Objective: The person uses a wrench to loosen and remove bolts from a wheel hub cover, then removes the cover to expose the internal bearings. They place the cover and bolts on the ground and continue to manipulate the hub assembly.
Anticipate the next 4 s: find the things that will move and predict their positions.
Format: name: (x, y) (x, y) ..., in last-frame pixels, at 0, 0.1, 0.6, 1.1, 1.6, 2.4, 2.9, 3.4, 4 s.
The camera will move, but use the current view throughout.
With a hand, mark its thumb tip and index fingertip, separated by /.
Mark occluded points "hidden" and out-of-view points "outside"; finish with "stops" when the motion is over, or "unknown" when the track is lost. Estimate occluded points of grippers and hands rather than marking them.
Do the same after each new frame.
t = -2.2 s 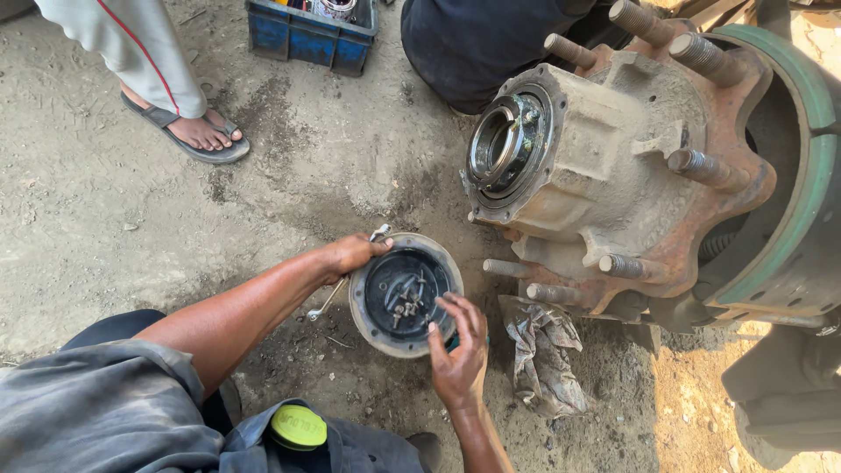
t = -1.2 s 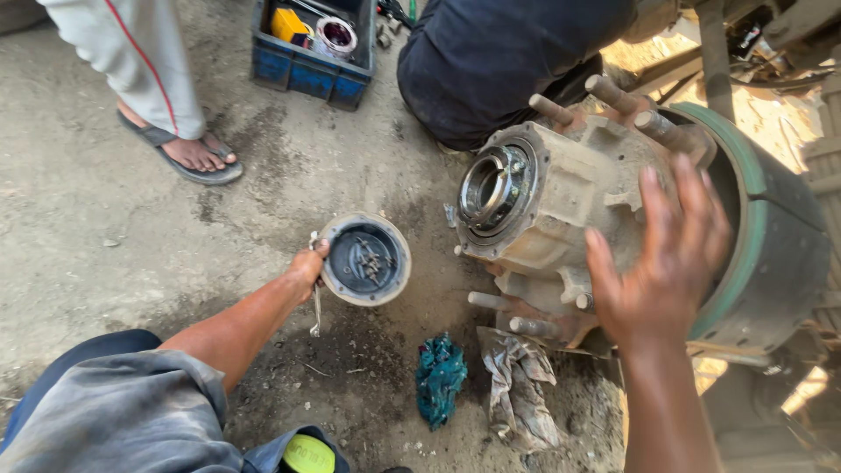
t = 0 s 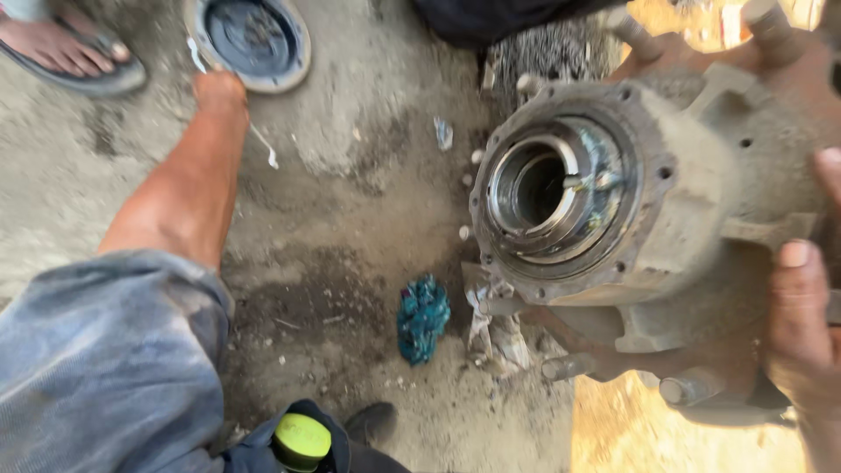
silver double-ended ring wrench: (234, 105) (230, 109) (329, 109) (557, 94) (466, 148) (282, 162) (280, 169) (387, 137) (303, 213)
left hand: (209, 42)/(222, 55) (215, 49)/(228, 61) (375, 112)/(372, 116) (628, 151)/(636, 118) (506, 164)/(502, 147) (300, 162)/(298, 149) (297, 168)/(298, 160) (483, 180)/(511, 146) (368, 219)/(376, 200)
right hand: (797, 251)/(818, 185) (798, 242)/(826, 173) (772, 252)/(789, 200) (758, 249)/(772, 198) (767, 253)/outside outside unknown

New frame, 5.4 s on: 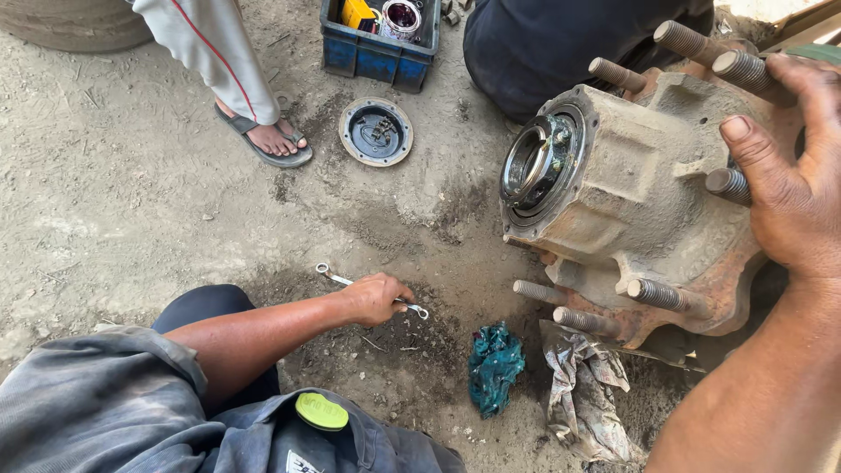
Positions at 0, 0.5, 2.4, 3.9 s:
right hand: (716, 122)/(771, 68) (716, 120)/(770, 71) (730, 122)/(700, 93) (730, 133)/(779, 78)

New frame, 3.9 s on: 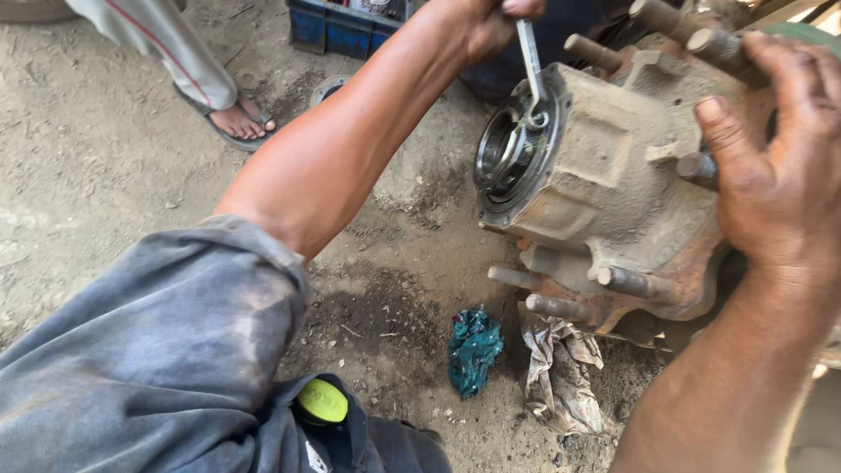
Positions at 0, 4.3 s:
right hand: (701, 115)/(751, 57) (533, 179)/(585, 85)

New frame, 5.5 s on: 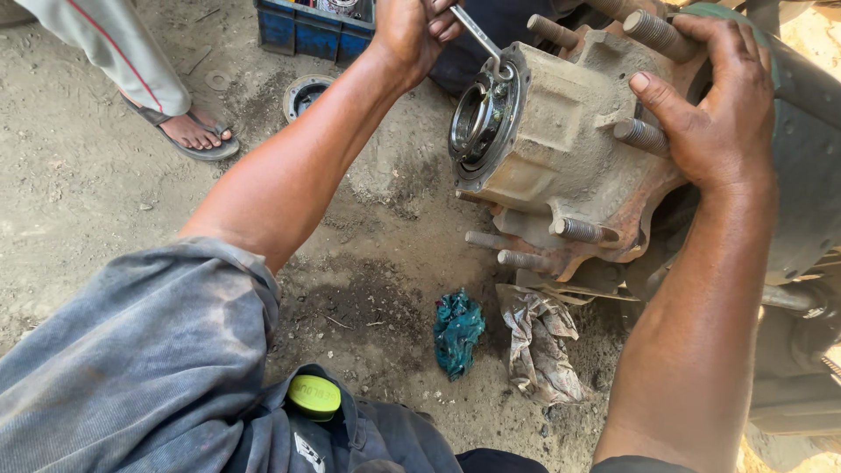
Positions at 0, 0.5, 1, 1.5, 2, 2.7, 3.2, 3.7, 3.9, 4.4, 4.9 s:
silver double-ended ring wrench: hidden hidden (469, 162) (436, 20) (433, 21) (428, 22) (438, 24) (450, 144) (512, 165) (427, 24) (460, 23)
right hand: (642, 92)/(684, 43) (645, 102)/(685, 49) (646, 102)/(690, 46) (643, 101)/(687, 45) (649, 106)/(688, 51) (641, 97)/(685, 41) (637, 92)/(684, 35) (638, 92)/(686, 32) (636, 90)/(683, 28) (634, 89)/(681, 20) (640, 88)/(687, 25)

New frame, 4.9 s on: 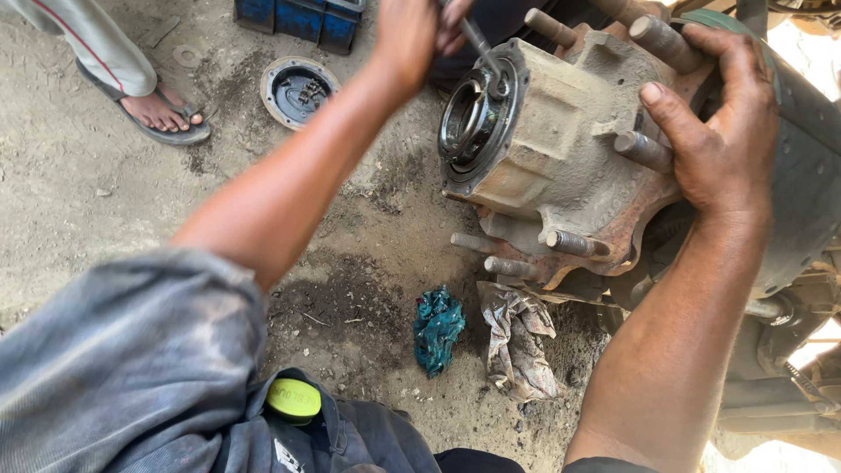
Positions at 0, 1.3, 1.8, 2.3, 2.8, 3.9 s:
silver double-ended ring wrench: (457, 17) (487, 177) (377, 103) outside outside outside
left hand: outside (504, 181)/(501, 161) (397, 114)/(409, 114) (373, 177)/(356, 171) (383, 196)/(371, 193) (384, 227)/(367, 227)
right hand: (643, 101)/(693, 37) (643, 97)/(693, 39) (458, 171)/(450, 76) outside outside outside

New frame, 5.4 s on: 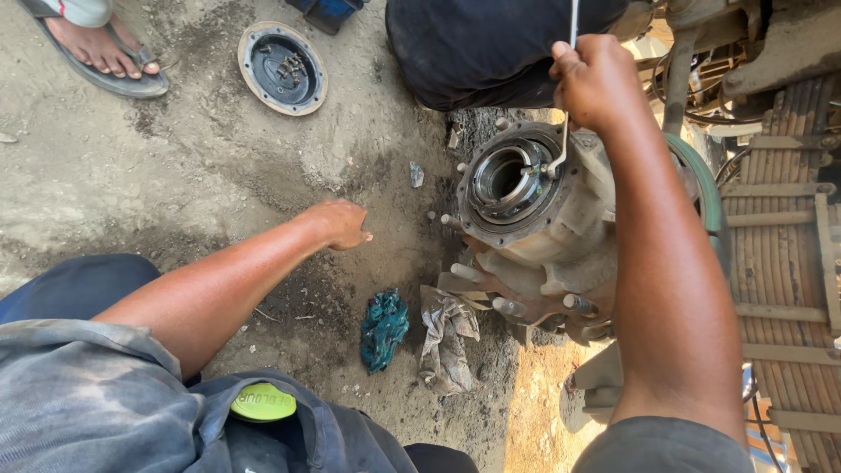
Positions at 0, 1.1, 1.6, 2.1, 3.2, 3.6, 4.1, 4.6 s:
silver double-ended ring wrench: (570, 63) (562, 56) (501, 76) (431, 140) (539, 104) (564, 95) (561, 82) (545, 253)
left hand: (372, 240)/(354, 224) (369, 243)/(350, 230) (367, 241)/(349, 228) (369, 249)/(356, 231) (358, 255)/(340, 238) (361, 250)/(344, 235) stops
right hand: (559, 46)/(563, 77) (547, 45)/(548, 78) (515, 116)/(518, 115) (454, 198)/(484, 201) (559, 228)/(543, 241) (561, 62)/(552, 84) (552, 63)/(547, 85) (537, 256)/(516, 256)

